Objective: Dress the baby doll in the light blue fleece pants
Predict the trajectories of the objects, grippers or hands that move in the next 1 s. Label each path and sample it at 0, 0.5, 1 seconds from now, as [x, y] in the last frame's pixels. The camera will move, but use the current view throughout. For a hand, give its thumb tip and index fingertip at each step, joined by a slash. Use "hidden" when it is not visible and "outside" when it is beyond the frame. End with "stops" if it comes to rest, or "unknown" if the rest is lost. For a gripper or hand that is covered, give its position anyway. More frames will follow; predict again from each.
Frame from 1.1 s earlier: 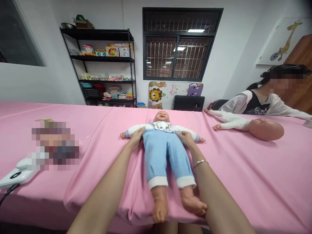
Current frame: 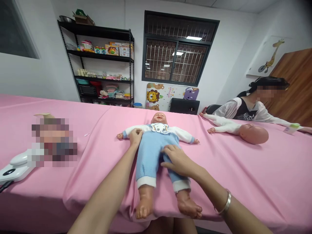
left hand: [142, 130]/[142, 130] [156, 135]/[158, 131] unknown
right hand: [161, 157]/[160, 151] [165, 139]/[167, 132] [175, 136]/[173, 136]

